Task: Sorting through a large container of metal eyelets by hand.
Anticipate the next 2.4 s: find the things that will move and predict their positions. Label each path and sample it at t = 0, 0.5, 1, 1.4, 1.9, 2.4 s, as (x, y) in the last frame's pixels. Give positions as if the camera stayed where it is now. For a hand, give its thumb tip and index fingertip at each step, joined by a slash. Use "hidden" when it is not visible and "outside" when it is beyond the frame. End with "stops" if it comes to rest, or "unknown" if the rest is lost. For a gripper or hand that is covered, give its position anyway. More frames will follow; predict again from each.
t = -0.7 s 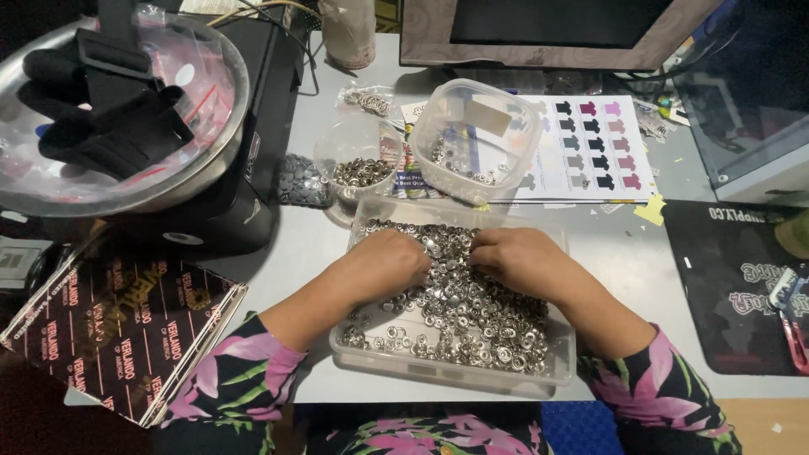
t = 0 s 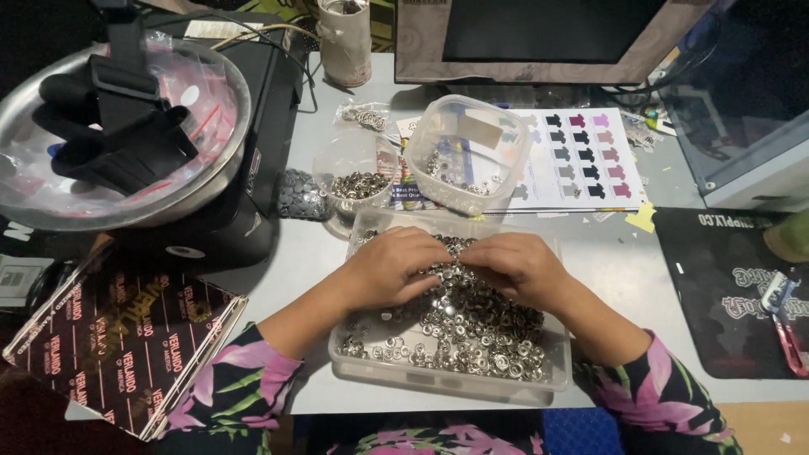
small silver metal eyelet: (455, 257) (432, 231) (345, 196) hidden hidden hidden
small silver metal eyelet: hidden hidden hidden hidden (456, 273) (432, 246)
left hand: (440, 279)/(452, 261) (430, 234)/(433, 235) (357, 185)/(355, 189) (357, 181)/(358, 184) (453, 280)/(448, 269) (435, 247)/(431, 243)
right hand: (471, 265)/(459, 265) (487, 274)/(485, 268) (480, 277)/(476, 272) (481, 278)/(473, 274) (463, 281)/(463, 281) (484, 286)/(479, 279)

